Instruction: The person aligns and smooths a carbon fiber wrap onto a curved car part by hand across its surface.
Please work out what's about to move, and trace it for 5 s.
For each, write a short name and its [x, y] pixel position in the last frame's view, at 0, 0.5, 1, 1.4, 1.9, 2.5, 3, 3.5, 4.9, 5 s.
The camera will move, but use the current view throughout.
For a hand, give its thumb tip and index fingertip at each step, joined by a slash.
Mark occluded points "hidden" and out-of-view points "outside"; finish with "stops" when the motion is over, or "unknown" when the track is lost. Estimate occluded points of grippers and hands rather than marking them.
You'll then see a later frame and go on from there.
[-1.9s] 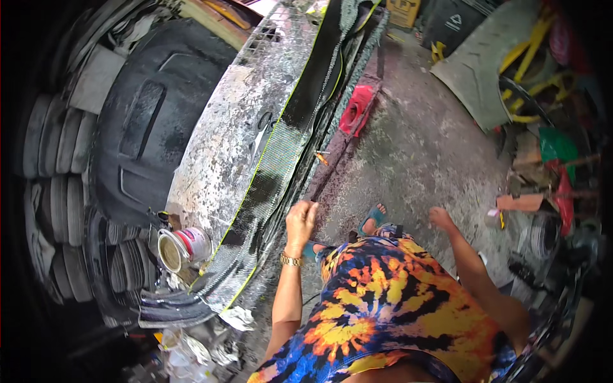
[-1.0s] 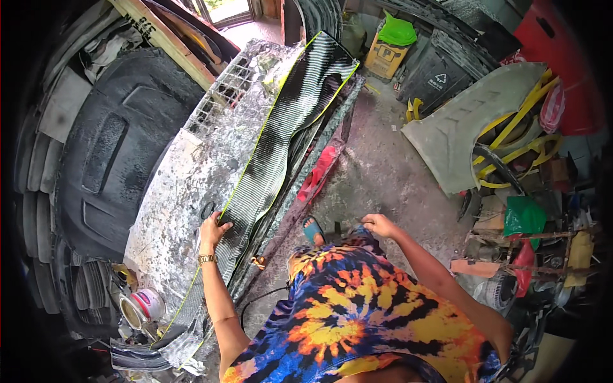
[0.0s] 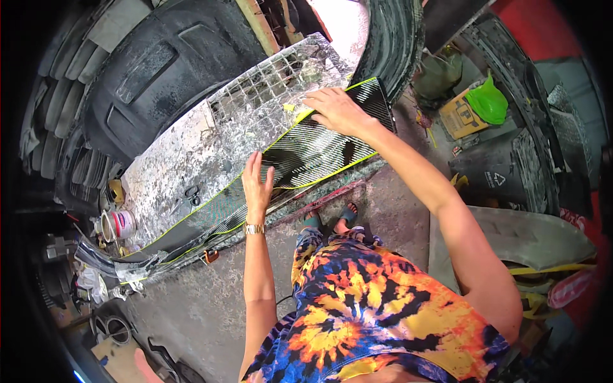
carbon fiber sheet with yellow edges: [259, 176] [266, 193] [280, 186] [277, 192] [274, 189] [275, 192] [268, 205] [265, 205] [265, 212] [265, 215]
left hand: [271, 167]/[260, 153] [270, 174]/[268, 167] [272, 162]/[270, 159] [289, 198]/[280, 179] [283, 195]/[281, 185] [288, 196]/[287, 186] [298, 199]/[292, 185] [250, 183]/[249, 181] [273, 216]/[263, 200] [256, 205]/[247, 193]
right hand: [313, 121]/[306, 101] [323, 144]/[324, 141] [322, 128]/[322, 120] [384, 171]/[373, 148] [360, 128]/[363, 125] [376, 130]/[375, 125] [389, 153]/[377, 135] [288, 152]/[286, 146] [268, 171]/[266, 168] [270, 173]/[269, 170]

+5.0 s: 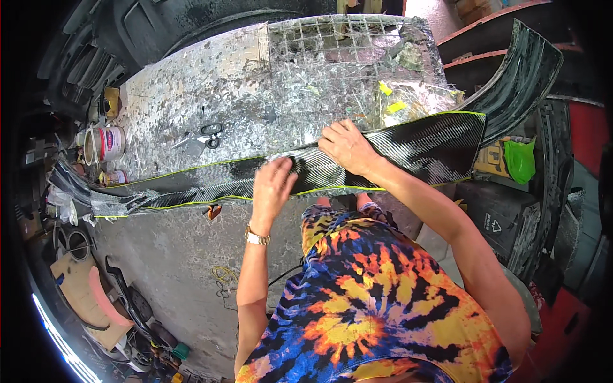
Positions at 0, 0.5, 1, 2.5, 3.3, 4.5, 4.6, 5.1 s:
left hand: [294, 177]/[289, 161] [293, 152]/[290, 150] [293, 150]/[290, 148] [176, 163]/[170, 175] [274, 161]/[270, 145] [270, 160]/[264, 156] [285, 192]/[281, 180] [277, 188]/[283, 179]
right hand: [326, 150]/[325, 146] [327, 146]/[328, 140] [334, 140]/[335, 133] [337, 137]/[343, 131] [315, 174]/[313, 161] [284, 152]/[283, 144] [283, 157]/[282, 149] [288, 155]/[284, 149]

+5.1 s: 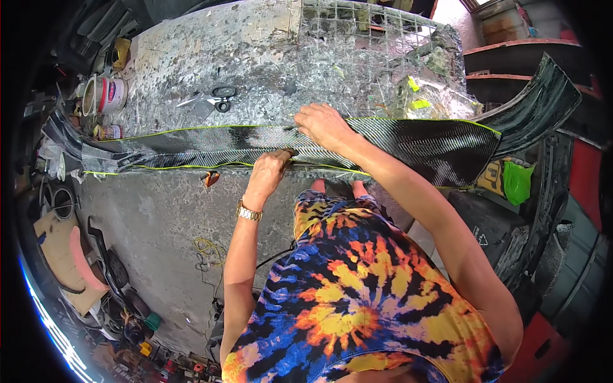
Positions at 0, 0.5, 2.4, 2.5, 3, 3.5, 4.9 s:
carbon fiber sheet with yellow edges: [285, 145] [284, 145] [294, 141] [298, 139] [297, 137] [307, 134] [323, 140]
left hand: [283, 163]/[291, 154] [292, 164]/[293, 155] [313, 127]/[312, 121] [315, 126]/[315, 121] [332, 123]/[327, 117] [358, 122]/[351, 114] [351, 176]/[359, 142]
right hand: [302, 131]/[299, 124] [301, 132]/[299, 125] [334, 167]/[334, 158] [333, 165]/[333, 158] [330, 164]/[328, 156] [328, 164]/[325, 156] [440, 190]/[446, 168]

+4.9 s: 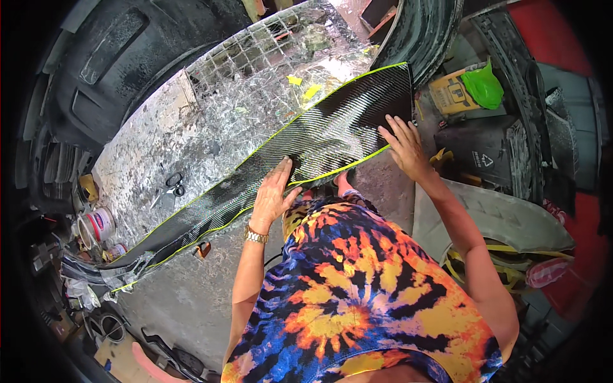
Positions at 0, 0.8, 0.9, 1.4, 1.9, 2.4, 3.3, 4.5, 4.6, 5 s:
carbon fiber sheet with yellow edges: [257, 176] [260, 169] [258, 168] [254, 179] [255, 178] [253, 178] [248, 189] [247, 195] [247, 195] [248, 189]
left hand: [300, 189]/[288, 158] [298, 188]/[289, 153] [297, 188]/[290, 154] [300, 189]/[292, 156] [302, 188]/[295, 154] [286, 149]/[278, 132] [306, 192]/[295, 166] [301, 202]/[285, 171] [296, 203]/[282, 174] [305, 195]/[290, 162]
right hand: [392, 150]/[381, 127] [374, 103]/[376, 99] [384, 114]/[380, 105] [307, 176]/[297, 152] [313, 174]/[304, 151] [322, 174]/[311, 153] [320, 175]/[310, 154] [306, 183]/[295, 161] stops

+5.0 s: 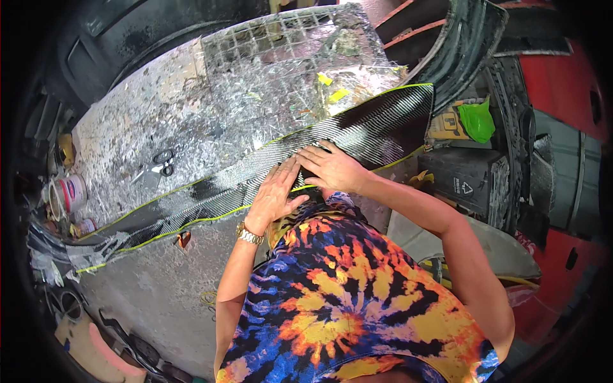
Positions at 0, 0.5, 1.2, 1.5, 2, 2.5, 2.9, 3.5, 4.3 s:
carbon fiber sheet with yellow edges: [249, 180] [258, 167] [267, 161] [272, 162] [274, 158] [273, 159] [264, 169] stops
left hand: [308, 196]/[298, 160] [307, 197]/[295, 156] [321, 187]/[316, 148] [325, 186]/[321, 150] [301, 157]/[305, 144] [312, 163]/[312, 146] [319, 164]/[316, 145] [330, 127]/[328, 115] [348, 119]/[333, 114]
right hand: [307, 182]/[300, 156] [325, 172]/[320, 148] [351, 160]/[350, 138] [366, 180]/[360, 158] [347, 120]/[350, 118] [344, 175]/[341, 149] [341, 180]/[327, 148] [346, 178]/[331, 148] [350, 174]/[334, 147]

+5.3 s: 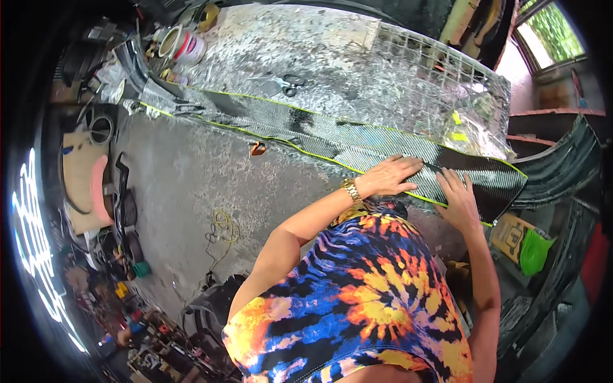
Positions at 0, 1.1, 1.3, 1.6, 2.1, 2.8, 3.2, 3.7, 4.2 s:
carbon fiber sheet with yellow edges: [324, 137] [374, 148] [382, 147] [380, 147] [385, 144] [376, 149] [382, 144] [373, 149] [358, 148]
left hand: [416, 187]/[421, 164] [410, 184]/[416, 162] [408, 185]/[415, 163] [404, 182]/[409, 161] [405, 180]/[410, 159] [398, 194]/[412, 161] [391, 179]/[410, 159] [387, 183]/[414, 161] [378, 188]/[391, 160]
right hand: [438, 205]/[440, 173] [431, 202]/[434, 171] [428, 203]/[431, 171] [420, 199]/[425, 170] [421, 199]/[426, 169] [435, 200]/[435, 186] [446, 171]/[449, 171] [430, 198]/[437, 178] [420, 175]/[424, 173]

